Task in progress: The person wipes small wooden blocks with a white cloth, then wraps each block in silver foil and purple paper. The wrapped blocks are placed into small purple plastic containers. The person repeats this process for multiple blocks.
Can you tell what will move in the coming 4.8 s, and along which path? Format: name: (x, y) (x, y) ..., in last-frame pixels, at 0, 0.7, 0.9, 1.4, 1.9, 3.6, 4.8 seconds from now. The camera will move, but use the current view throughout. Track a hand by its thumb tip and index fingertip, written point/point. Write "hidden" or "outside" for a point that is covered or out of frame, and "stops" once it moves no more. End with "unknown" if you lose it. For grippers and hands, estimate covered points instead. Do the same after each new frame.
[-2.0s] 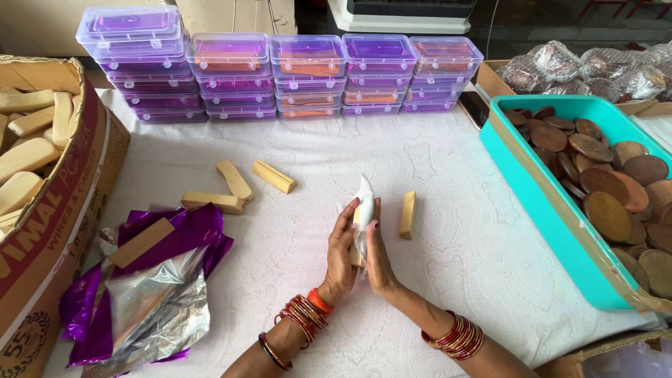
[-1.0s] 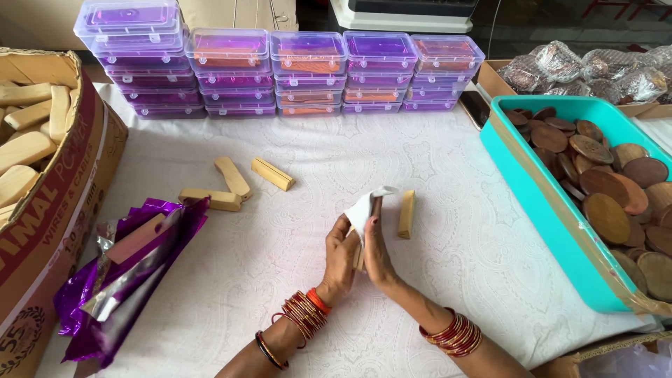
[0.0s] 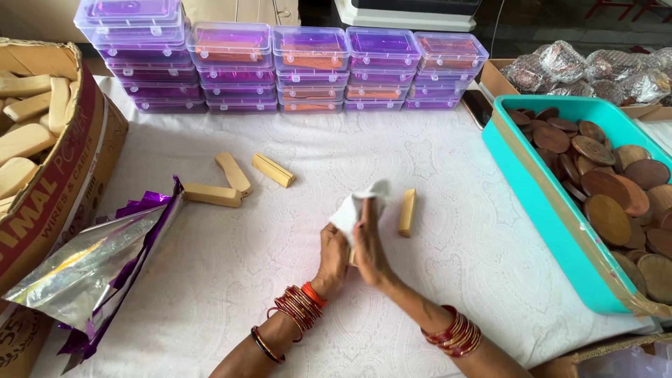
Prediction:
white cloth: (355, 209) (326, 239) (362, 208) (352, 213) (341, 213) (323, 233) (346, 214)
pale wooden block: (353, 250) (339, 210) (358, 248) hidden hidden hidden hidden
left hand: (351, 224)/(357, 214) (330, 210)/(335, 197) (358, 222)/(366, 214) (349, 228)/(352, 217) (341, 212)/(350, 200) (317, 238)/(338, 214) (339, 215)/(358, 203)
right hand: (362, 225)/(369, 192) (336, 261)/(340, 221) (371, 223)/(383, 192) (368, 233)/(370, 195) (343, 245)/(355, 200) (324, 276)/(332, 216) (340, 246)/(360, 194)

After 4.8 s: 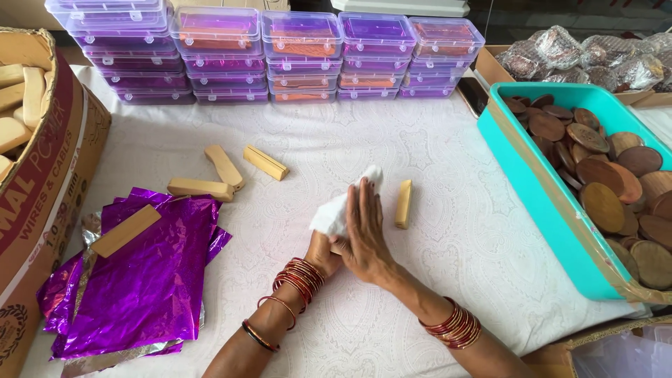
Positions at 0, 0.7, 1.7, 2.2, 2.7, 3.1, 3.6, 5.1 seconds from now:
white cloth: (338, 210) (313, 224) (321, 228) (317, 246) (322, 236) (318, 229) (309, 235) (316, 241)
left hand: (331, 211)/(350, 198) (310, 221)/(336, 200) (322, 206)/(326, 198) (322, 207)/(321, 202) (316, 204)/(320, 199) (319, 211)/(321, 200) (324, 212)/(320, 196) (317, 215)/(324, 191)
right hand: (332, 244)/(352, 190) (316, 273)/(329, 217) (318, 273)/(327, 222) (322, 266)/(330, 220) (329, 255)/(336, 215) (332, 261)/(338, 215) (319, 273)/(325, 220) (330, 260)/(340, 217)

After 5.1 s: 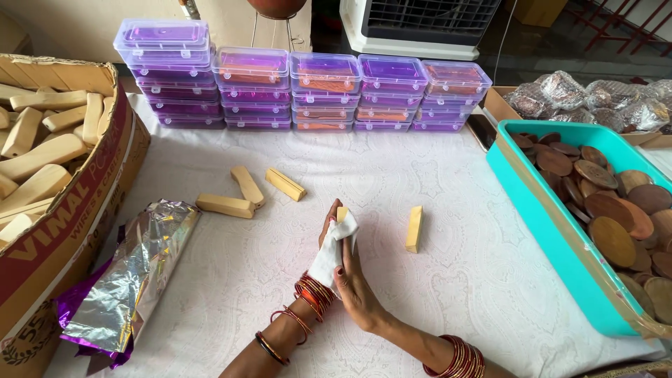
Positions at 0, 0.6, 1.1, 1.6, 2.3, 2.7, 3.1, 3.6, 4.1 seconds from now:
white cloth: (331, 250) (333, 235) (344, 221) (348, 232) (364, 225) (364, 217) (349, 223) (358, 216) (364, 218)
pale wooden block: (341, 218) hidden hidden hidden hidden (357, 257) (355, 258) stops
left hand: (331, 228)/(338, 206) (329, 223)/(344, 212) (325, 225)/(345, 210) (327, 221)/(345, 207) (340, 236)/(355, 220) (342, 228)/(361, 219) (329, 230)/(342, 219) (333, 230)/(359, 225) (333, 230)/(360, 227)
right hand: (343, 268)/(353, 229) (347, 252)/(349, 216) (351, 256)/(357, 222) (361, 257)/(365, 221) (371, 243)/(378, 211) (371, 238)/(380, 205) (361, 253)/(367, 218) (365, 249)/(375, 211) (369, 250)/(378, 211)

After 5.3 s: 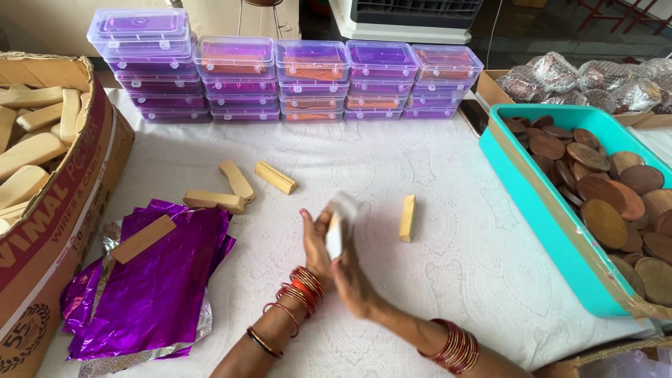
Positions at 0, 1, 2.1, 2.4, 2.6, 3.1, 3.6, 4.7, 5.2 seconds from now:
white cloth: (339, 222) (319, 242) (326, 221) (318, 234) (331, 218) (337, 213) (348, 209) (345, 211) (339, 210)
pale wooden block: (334, 224) (337, 204) hidden hidden hidden hidden hidden hidden hidden
left hand: (305, 212)/(339, 202) (331, 225)/(331, 197) (337, 231)/(349, 204) (323, 222)/(334, 206) (329, 211)/(340, 199) (325, 216)/(344, 203) (340, 216)/(354, 208) (339, 214)/(343, 206) (325, 216)/(336, 207)
right hand: (342, 258)/(350, 215) (330, 276)/(339, 228) (334, 265)/(339, 213) (330, 269)/(336, 216) (336, 257)/(340, 209) (339, 252)/(349, 206) (346, 245)/(355, 202) (346, 241)/(354, 207) (336, 250)/(343, 211)

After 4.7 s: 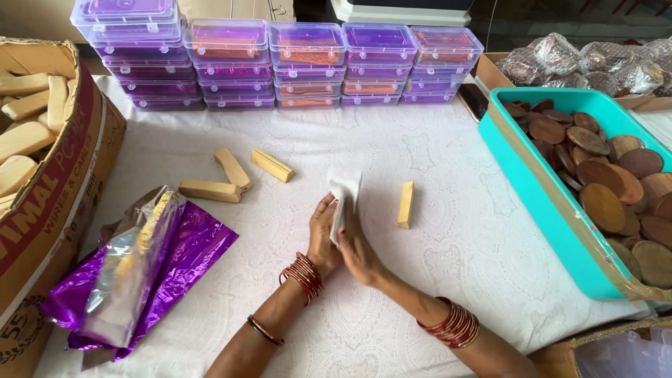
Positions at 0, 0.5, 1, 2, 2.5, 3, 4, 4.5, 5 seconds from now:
white cloth: (342, 200) (336, 199) (337, 204) (356, 203) (372, 199) (361, 202) (450, 188) (294, 192) (263, 207)
pale wooden block: hidden hidden hidden hidden (378, 229) (362, 229) (361, 217) stops
purple and silver foil sheet: (128, 268) (128, 268) (128, 268) (128, 268) (128, 268) (128, 268) (164, 261) (182, 273) (187, 276)
left hand: (336, 203)/(340, 195) (322, 205)/(333, 195) (329, 206)/(334, 193) (348, 204)/(345, 178) (304, 183)/(281, 165) (205, 238)/(174, 206) (143, 260)/(134, 243) (205, 287)/(206, 280) (176, 269)/(163, 256)
right hand: (343, 230)/(351, 196) (334, 240)/(340, 200) (339, 240)/(348, 202) (352, 219)/(365, 189) (379, 205)/(381, 181) (377, 203)/(367, 189) (455, 161)/(452, 161) (272, 189)/(271, 187) (195, 235)/(193, 230)

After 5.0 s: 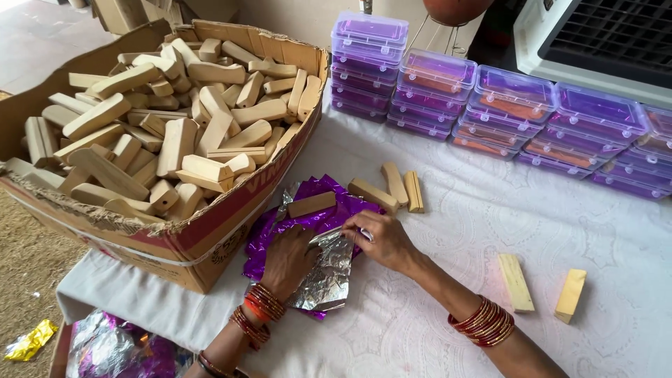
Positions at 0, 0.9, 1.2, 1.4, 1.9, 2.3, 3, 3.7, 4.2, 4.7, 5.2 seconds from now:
white cloth: (416, 230) (358, 234) (399, 247) (430, 256) (516, 282) (605, 309) (422, 176) (337, 171) (315, 163) stops
flat tan wooden block: (312, 205) (347, 182) (321, 226) (318, 225) (310, 224) (304, 223) stops
long tan wooden block: (374, 195) (374, 195) (374, 195) (374, 195) (374, 195) (374, 195) (374, 195) (356, 192) (356, 178) (322, 167) (329, 171)
purple and silver foil sheet: (323, 260) (314, 244) (293, 200) (298, 208) (306, 209) (371, 198) (471, 299) (477, 320) (483, 326) (488, 294) (455, 288)
left hand: (318, 250)/(312, 235) (302, 226)/(296, 222) (286, 220)/(278, 213) (307, 252)/(323, 231) (302, 259)/(329, 229) (375, 244)/(377, 228) (462, 275)/(477, 282) (471, 284)/(483, 295) (472, 282)/(487, 291) (475, 289)/(484, 293) (436, 262)/(449, 258)
right hand: (346, 229)/(346, 224) (346, 200)/(345, 177) (352, 221)/(334, 214) (333, 229)/(331, 215) (492, 244)/(493, 227) (599, 303)/(622, 267) (431, 181)/(432, 147) (354, 198)/(356, 174) (383, 187)/(360, 166) (336, 184)/(327, 157) (512, 245)/(505, 221)

